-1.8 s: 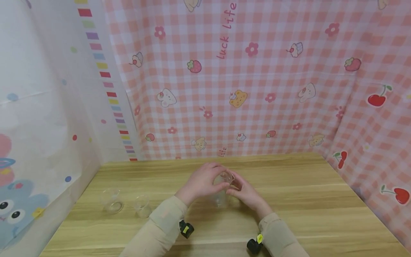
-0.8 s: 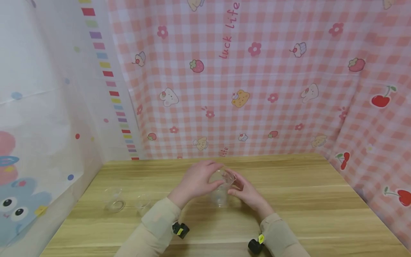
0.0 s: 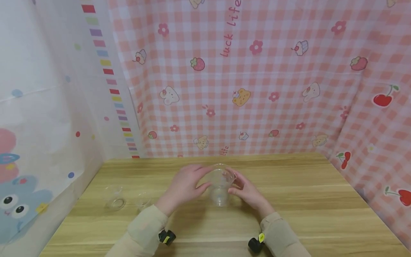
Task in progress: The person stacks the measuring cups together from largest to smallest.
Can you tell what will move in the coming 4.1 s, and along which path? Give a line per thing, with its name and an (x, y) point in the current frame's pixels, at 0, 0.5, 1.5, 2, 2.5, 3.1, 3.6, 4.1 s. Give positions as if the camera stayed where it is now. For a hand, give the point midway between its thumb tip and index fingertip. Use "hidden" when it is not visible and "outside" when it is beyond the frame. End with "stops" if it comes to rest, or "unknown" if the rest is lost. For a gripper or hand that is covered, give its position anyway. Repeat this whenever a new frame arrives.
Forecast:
left hand: (211, 174) (200, 176) (177, 180) (166, 176) (152, 173) (134, 172) (126, 177) (124, 183)

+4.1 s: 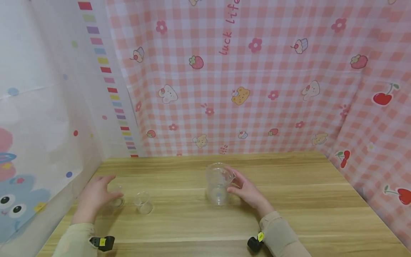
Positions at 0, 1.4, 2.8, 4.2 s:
medium clear measuring cup: (114, 197) (116, 195) (122, 189) (140, 183)
left hand: (122, 182) (123, 187) (128, 177) (145, 170)

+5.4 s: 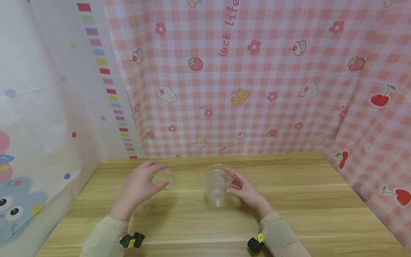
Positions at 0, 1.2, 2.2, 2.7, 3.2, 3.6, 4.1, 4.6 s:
medium clear measuring cup: (163, 181) (180, 175) (195, 170) (201, 169) (207, 169) (211, 170) (214, 172) (216, 175)
left hand: (169, 172) (185, 168) (198, 162) (204, 160) (210, 161) (215, 162) (218, 164) (221, 165)

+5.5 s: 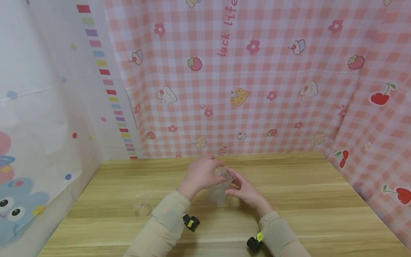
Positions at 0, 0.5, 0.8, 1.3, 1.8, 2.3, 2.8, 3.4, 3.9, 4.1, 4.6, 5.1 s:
medium clear measuring cup: (218, 180) (219, 183) (219, 185) (219, 187) (219, 188) stops

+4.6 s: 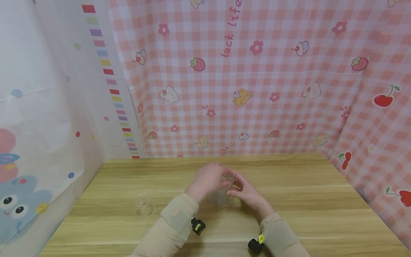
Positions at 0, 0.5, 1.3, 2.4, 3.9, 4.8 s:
left hand: (228, 177) (228, 176) (223, 172) (205, 174) (173, 185) (156, 187)

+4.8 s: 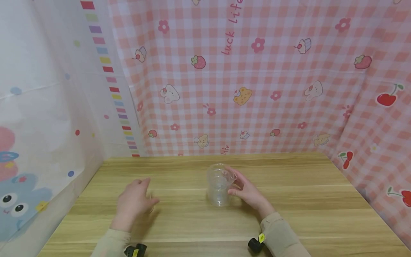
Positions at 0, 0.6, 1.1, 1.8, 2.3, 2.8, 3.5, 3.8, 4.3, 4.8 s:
small clear measuring cup: (147, 206) (147, 206) (148, 202) (149, 200) (154, 197) (162, 193) (169, 188) (172, 185) (178, 181) (184, 174)
left hand: (156, 186) (152, 189) (151, 192) (154, 191) (159, 188) (166, 184) (175, 180) (177, 177) (183, 174) (189, 168)

